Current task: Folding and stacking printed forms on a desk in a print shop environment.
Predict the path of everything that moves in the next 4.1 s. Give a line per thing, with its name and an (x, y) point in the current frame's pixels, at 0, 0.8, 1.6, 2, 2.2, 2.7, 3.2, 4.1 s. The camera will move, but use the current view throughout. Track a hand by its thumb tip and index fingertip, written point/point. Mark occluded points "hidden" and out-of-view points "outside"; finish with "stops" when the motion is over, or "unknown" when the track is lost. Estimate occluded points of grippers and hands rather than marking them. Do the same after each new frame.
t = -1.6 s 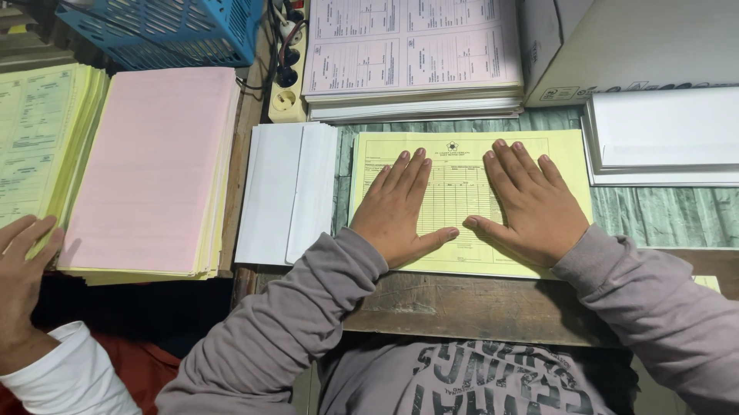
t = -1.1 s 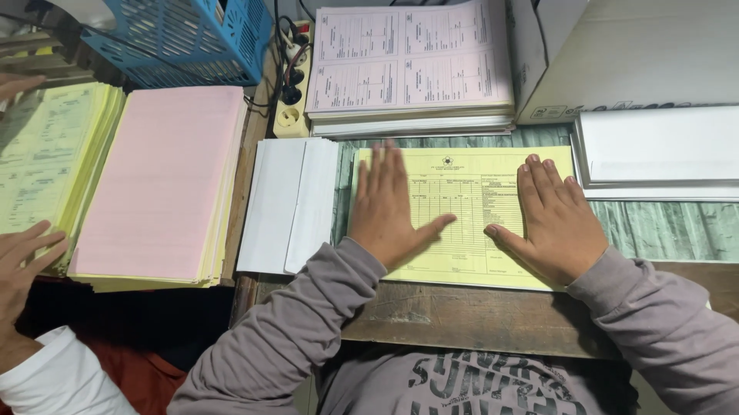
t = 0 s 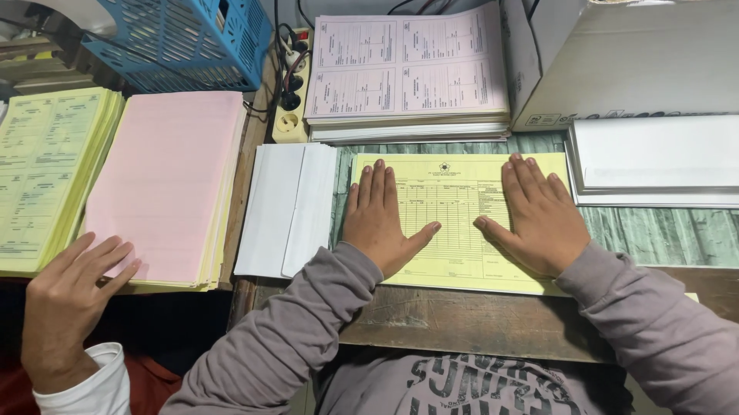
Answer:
white envelope: (661, 151) (661, 151) (651, 148) (521, 215) (474, 228) (464, 223) (461, 213) (458, 204)
creased pink sheet: hidden hidden hidden hidden hidden (460, 216) (476, 202) (574, 316)
left hand: (438, 224)/(390, 172) (432, 198)/(390, 166) (431, 211)/(426, 174) (434, 241)/(442, 171) (454, 267)/(440, 169) (436, 244)/(428, 162) (445, 242)/(413, 153) (440, 253)/(437, 209)
right hand: (474, 222)/(502, 169) (488, 215)/(509, 169) (663, 185)/(647, 173) (514, 230)/(522, 239) (465, 249)/(477, 258) (473, 286)/(474, 243) (474, 289)/(478, 240) (518, 251)/(473, 245)

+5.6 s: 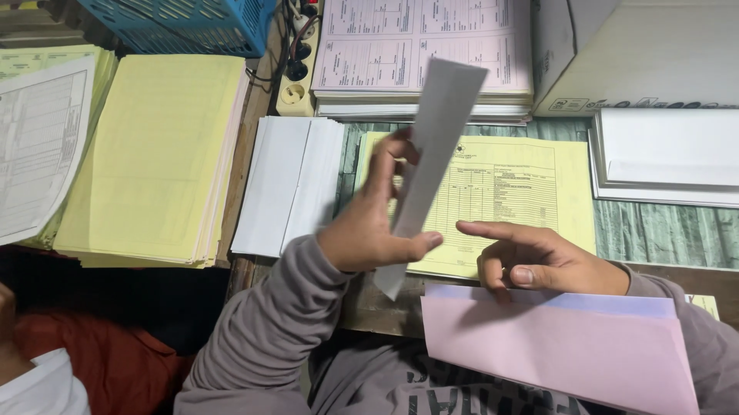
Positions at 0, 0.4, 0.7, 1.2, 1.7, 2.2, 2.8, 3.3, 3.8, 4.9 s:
white envelope: (433, 167) (287, 151) (294, 175) (288, 187) stops
creased pink sheet: (557, 344) (580, 313) (573, 310) (500, 243) (500, 195) (496, 188) (487, 207) (481, 169) (478, 156) (469, 206)
left hand: (441, 239)/(416, 144) (317, 184)/(254, 108) (321, 202)/(247, 124) (355, 170)/(303, 100) (469, 217)/(485, 193) (467, 214)/(466, 199) (448, 215)/(450, 225) (398, 186)/(393, 201) (397, 161)/(354, 107) (375, 197)/(375, 151)
right hand: (514, 274)/(463, 224) (554, 247)/(499, 202) (559, 238)/(503, 200) (537, 255)/(539, 194) (539, 196)/(547, 157) (518, 213)/(516, 186) (554, 211)/(536, 166) (588, 174)/(593, 164) (590, 164)/(608, 146) (554, 221)/(544, 190)

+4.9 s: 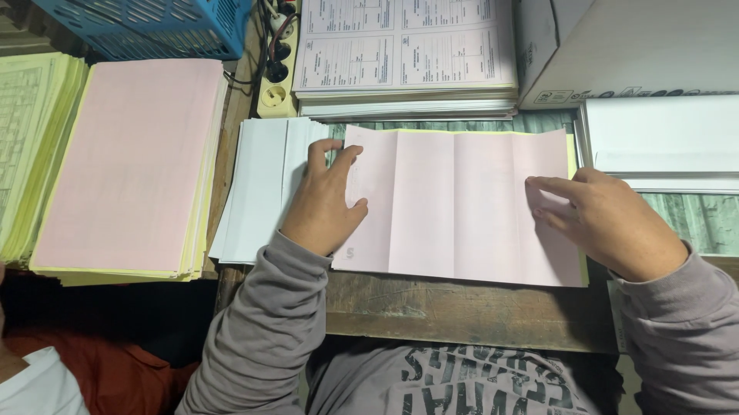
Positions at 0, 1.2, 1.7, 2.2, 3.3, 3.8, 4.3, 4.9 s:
white envelope: (670, 134) (670, 134) (670, 134) (670, 134) (670, 134) (670, 134) (671, 141) (482, 249)
left hand: (361, 200)/(357, 153) (447, 221)/(407, 155) (449, 211)/(404, 148) (444, 227)/(419, 165) (449, 233)/(408, 167) (432, 200)/(400, 145) (429, 205)/(420, 163) (447, 238)/(441, 172)
right hand: (540, 216)/(529, 184) (469, 220)/(504, 155) (460, 217)/(485, 154) (449, 233)/(469, 169) (459, 241)/(483, 173) (573, 168)/(580, 129) (648, 191)/(650, 163) (474, 282)/(476, 278)

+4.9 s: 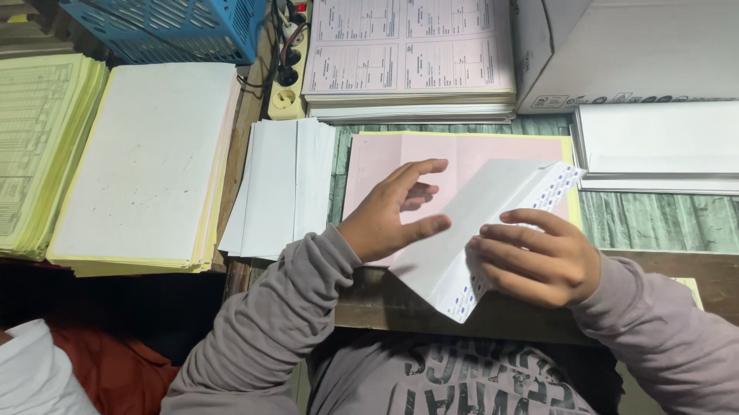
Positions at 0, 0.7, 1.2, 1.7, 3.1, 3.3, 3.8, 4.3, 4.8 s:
white envelope: (485, 231) (474, 213) (470, 200) (459, 199) (459, 185) (484, 199) (526, 163) (473, 178) (440, 199)
green printed form: hidden (459, 226) (452, 219) (479, 190) (480, 245) stops
left hand: (452, 225)/(445, 166) (439, 238)/(444, 151) (422, 231)/(432, 142) (434, 242)/(439, 144) (436, 208)/(386, 118) (464, 249)/(423, 131) (409, 280)/(427, 174) (435, 188)/(437, 173) (465, 227)/(392, 119)
right hand: (477, 268)/(479, 266) (466, 265)/(465, 258) (467, 272)/(477, 229) (472, 263)/(469, 222) (537, 180)/(492, 175) (511, 190)/(504, 153) (561, 154)/(556, 123) (514, 188)/(524, 151) (500, 233)/(461, 197)

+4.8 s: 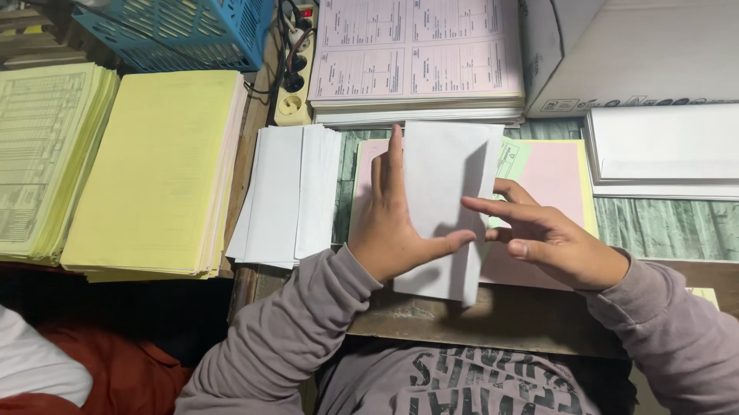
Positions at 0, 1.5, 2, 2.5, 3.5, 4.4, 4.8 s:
white envelope: (445, 211) (300, 192) (290, 195) stops
green printed form: (508, 173) (508, 173) (474, 211) (473, 209) (474, 209) (488, 201) (480, 183)
left hand: (470, 237)/(396, 128) (327, 205)/(282, 148) (427, 232)/(417, 170) (451, 252)/(450, 206) (449, 248)/(452, 191) (456, 223)/(469, 189) (407, 199)/(415, 211)
right hand: (506, 244)/(466, 205) (500, 224)/(482, 186) (482, 281)/(461, 235) (526, 200)/(508, 168) (499, 192)/(507, 176) (529, 184)/(520, 143) (543, 182)/(548, 159)

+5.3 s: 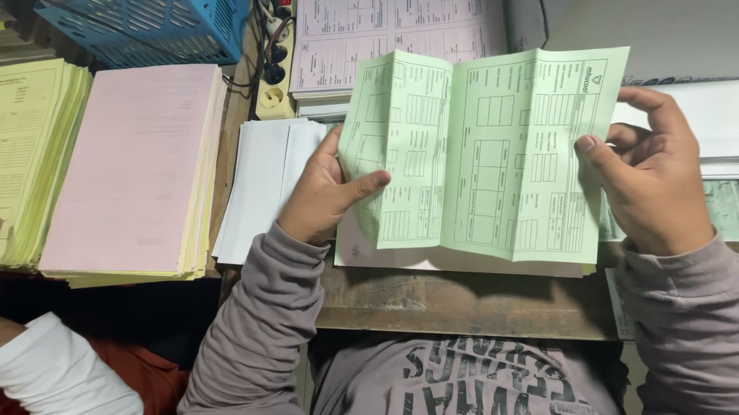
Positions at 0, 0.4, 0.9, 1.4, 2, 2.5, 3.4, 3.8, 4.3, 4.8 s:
green printed form: (468, 156) (459, 196) (455, 201) stops
left hand: (385, 176)/(355, 117) (382, 202)/(353, 140) (377, 211)/(383, 153) (413, 218)/(405, 188) (417, 222)/(414, 166) (433, 214)/(378, 157) (426, 198)/(386, 149) (435, 208)/(431, 141) (425, 199)/(388, 148) (430, 230)/(448, 169)
right hand: (580, 142)/(610, 101) (560, 184)/(559, 120) (534, 194)/(533, 174) (496, 203)/(511, 154) (463, 222)/(472, 165) (472, 213)/(508, 154) (462, 206)/(486, 149) (466, 209)/(463, 150) (474, 199)/(503, 146) (458, 222)/(457, 165)

